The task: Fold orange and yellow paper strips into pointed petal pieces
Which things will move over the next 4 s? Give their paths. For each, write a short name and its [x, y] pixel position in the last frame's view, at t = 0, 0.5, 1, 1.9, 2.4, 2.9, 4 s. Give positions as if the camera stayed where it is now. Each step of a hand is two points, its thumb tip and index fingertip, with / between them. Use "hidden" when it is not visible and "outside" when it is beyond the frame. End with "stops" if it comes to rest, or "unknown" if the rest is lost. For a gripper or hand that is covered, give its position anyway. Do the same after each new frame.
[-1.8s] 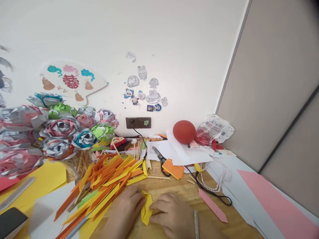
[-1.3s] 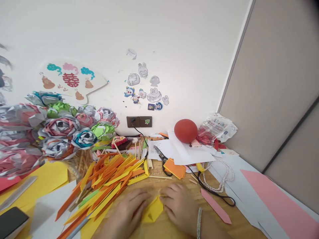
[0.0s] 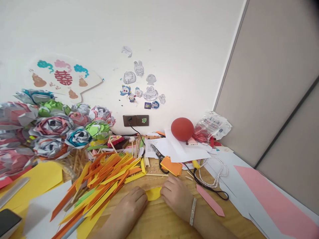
yellow paper piece: [154, 193] [154, 193] [155, 192] [154, 192] [153, 195] [154, 195] [152, 200]
left hand: [146, 199]/[146, 209] [146, 195]/[145, 202] [146, 195]/[144, 200] [148, 197]/[150, 194] [145, 196]/[145, 201] [147, 197]/[145, 198] [144, 201]/[146, 202]
right hand: [161, 192]/[163, 197] [163, 193]/[163, 196] [159, 197]/[153, 200] [158, 192]/[159, 195] [156, 197]/[157, 197] [158, 194]/[159, 191] [159, 200]/[160, 198]

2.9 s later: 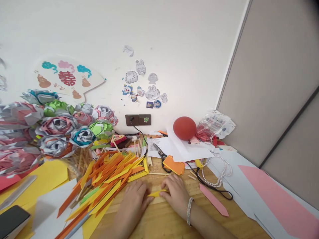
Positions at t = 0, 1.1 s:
right hand: [160, 193]/[162, 189] [162, 198]/[162, 197]

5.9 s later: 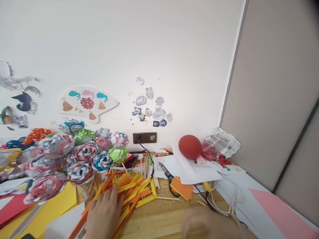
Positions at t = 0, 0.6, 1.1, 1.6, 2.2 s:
orange paper piece: [182, 189] [182, 189] [168, 214] [165, 222] [165, 220]
left hand: [119, 195]/[116, 186] [144, 220]/[149, 217] unknown
right hand: [185, 213]/[180, 209] [192, 197]/[186, 201] [178, 213]/[175, 219] [175, 225]/[173, 229] [174, 228]/[173, 229]

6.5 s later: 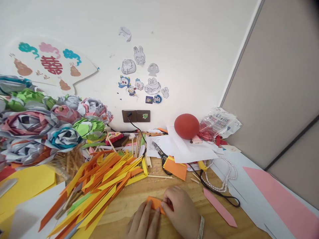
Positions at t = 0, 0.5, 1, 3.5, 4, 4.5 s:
orange paper piece: [156, 204] [155, 203] [154, 203] [153, 203] [153, 211] [150, 211]
right hand: [166, 203]/[165, 207] [165, 202]/[163, 206] [162, 203]/[161, 204] [165, 216]/[162, 203] [154, 214]/[159, 209] [162, 213]/[153, 219]

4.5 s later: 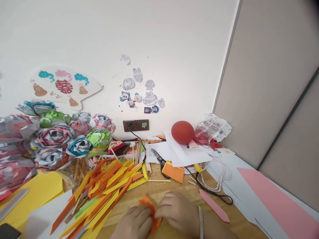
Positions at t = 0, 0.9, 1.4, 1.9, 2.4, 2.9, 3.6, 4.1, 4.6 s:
orange paper piece: [151, 212] [156, 208] [156, 207] [156, 205] [156, 203] [155, 204] [158, 211] [151, 212] [152, 211]
right hand: [162, 214]/[154, 220] [156, 220]/[160, 216] [159, 212]/[160, 215] [153, 226]/[158, 211] [156, 223]/[159, 205] [157, 213]/[160, 197] [168, 195]/[164, 188] [158, 214]/[159, 214] [155, 219]/[156, 222]

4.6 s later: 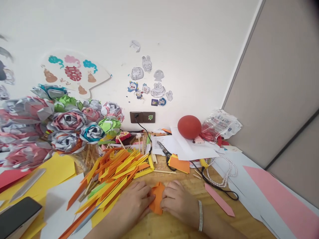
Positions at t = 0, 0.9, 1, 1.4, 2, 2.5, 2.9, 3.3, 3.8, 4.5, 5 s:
orange paper piece: [158, 199] [158, 200] [158, 200] [160, 200] [160, 199] [160, 196] [161, 197] [161, 197] [159, 196] [162, 196] [161, 192]
left hand: [152, 203]/[151, 206] [154, 211]/[154, 218] [155, 209]/[156, 215] [155, 209]/[156, 216] [157, 204]/[155, 210] [160, 204]/[155, 209] [158, 205]/[155, 206] [158, 205]/[157, 204] [157, 206]/[156, 200] [153, 200]/[158, 191] [155, 197]/[154, 199]
right hand: [160, 205]/[161, 208] [164, 210]/[162, 209] [163, 210]/[163, 207] [164, 215]/[164, 208] [161, 209]/[165, 206] [162, 203]/[165, 203] [166, 217]/[167, 218] [168, 219]/[161, 218] [167, 220]/[162, 215] [175, 206]/[176, 204] [169, 194]/[172, 198]

